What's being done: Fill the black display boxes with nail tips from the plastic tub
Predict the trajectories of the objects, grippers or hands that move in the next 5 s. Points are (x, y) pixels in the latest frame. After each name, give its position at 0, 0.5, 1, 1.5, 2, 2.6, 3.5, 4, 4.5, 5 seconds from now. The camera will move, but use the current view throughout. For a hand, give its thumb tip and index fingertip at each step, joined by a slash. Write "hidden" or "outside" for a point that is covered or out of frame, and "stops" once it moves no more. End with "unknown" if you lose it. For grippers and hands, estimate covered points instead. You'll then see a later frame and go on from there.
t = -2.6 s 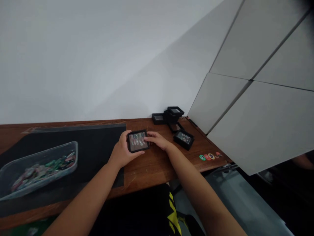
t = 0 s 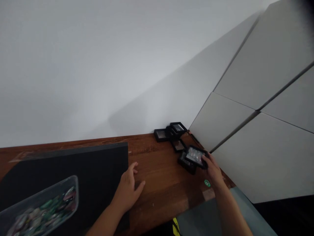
left hand: (140, 180)/(137, 164) (141, 181)/(138, 165) (141, 181)/(139, 166) (141, 182)/(141, 167) (141, 182)/(142, 169) stops
right hand: (202, 154)/(202, 151) (197, 156)/(200, 156) (195, 157)/(200, 156) (187, 162)/(199, 154) (186, 161)/(199, 154) (186, 161)/(199, 154) (187, 162)/(200, 153) (193, 161)/(203, 153) (190, 161)/(199, 153) (188, 161)/(204, 154)

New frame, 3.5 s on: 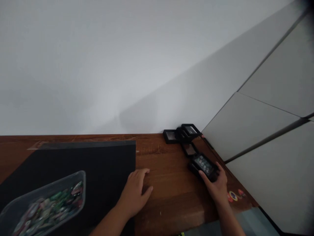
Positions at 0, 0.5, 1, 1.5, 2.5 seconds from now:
right hand: (200, 170)/(215, 161) (208, 170)/(219, 162) (203, 169)/(214, 162) (201, 169)/(220, 163) (200, 170)/(213, 161)

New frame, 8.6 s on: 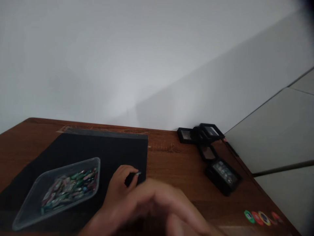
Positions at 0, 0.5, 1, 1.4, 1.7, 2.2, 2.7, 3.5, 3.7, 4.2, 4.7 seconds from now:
patterned nail tip: (139, 174) (135, 171) (135, 173) (135, 172) (135, 170) (134, 170) (133, 166) hidden hidden hidden hidden
left hand: (135, 174)/(138, 173) (134, 171)/(133, 170) (135, 173)/(133, 174) (135, 172)/(132, 173) (134, 171)/(133, 174) (133, 172)/(133, 172) (132, 170)/(134, 162) (138, 175)/(140, 173) (137, 174)/(137, 172) (137, 174)/(136, 172) (136, 173)/(136, 171)

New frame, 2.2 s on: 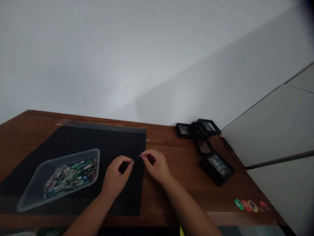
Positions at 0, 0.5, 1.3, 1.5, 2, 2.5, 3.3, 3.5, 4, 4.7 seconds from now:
empty black hinged display box: (184, 130) (184, 130) (184, 130) (184, 130) (184, 130) (179, 130) (160, 131) (149, 140) (125, 163) (123, 166)
left hand: (131, 162)/(132, 163) (131, 161)/(133, 154) (137, 166)/(138, 164) (135, 164)/(136, 164) (135, 165)/(135, 163) (135, 163)/(134, 162) (132, 160)/(129, 157) (129, 165)/(128, 154) (111, 177)/(129, 152) (116, 177)/(125, 150)
right hand: (143, 156)/(140, 157) (143, 157)/(140, 157) (138, 166)/(138, 165) (136, 170)/(138, 162) (179, 134)/(182, 129) (178, 136)/(178, 135) (166, 141)/(164, 140) (156, 150)/(153, 148) (144, 161)/(140, 161) (138, 168)/(137, 167)

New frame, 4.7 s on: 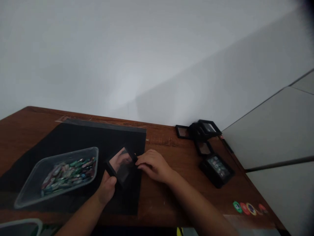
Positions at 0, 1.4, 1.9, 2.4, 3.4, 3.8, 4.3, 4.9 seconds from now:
empty black hinged display box: (121, 165) (145, 171) (147, 168) (148, 160) (142, 175) (142, 174) (142, 174) (144, 176)
left hand: (114, 176)/(124, 149) (132, 174)/(139, 150) (143, 180)/(131, 160) (138, 169)/(137, 145) (139, 190)/(142, 150) (142, 190)/(134, 145) (148, 194)/(129, 150) (146, 187)/(146, 167)
right hand: (137, 168)/(135, 166) (142, 176)/(147, 150) (164, 185)/(134, 161) (147, 188)/(150, 145) (144, 189)/(147, 150) (141, 197)/(149, 146) (144, 211)/(138, 154) (155, 199)/(136, 157)

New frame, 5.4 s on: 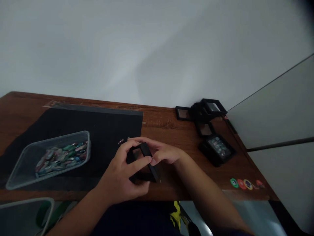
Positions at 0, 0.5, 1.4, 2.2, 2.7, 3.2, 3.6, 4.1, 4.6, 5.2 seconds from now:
empty black hinged display box: (142, 163) (156, 175) (152, 169) (152, 164) (152, 155) (157, 146) (157, 144) (156, 138) stops
left hand: (141, 173)/(150, 161) (152, 183)/(166, 177) (154, 182)/(164, 167) (151, 176)/(152, 164) (152, 171)/(144, 153) (149, 161)/(148, 163) (148, 157)/(148, 159) (129, 145)/(125, 133) (123, 143)/(122, 143) (127, 140)/(129, 138)

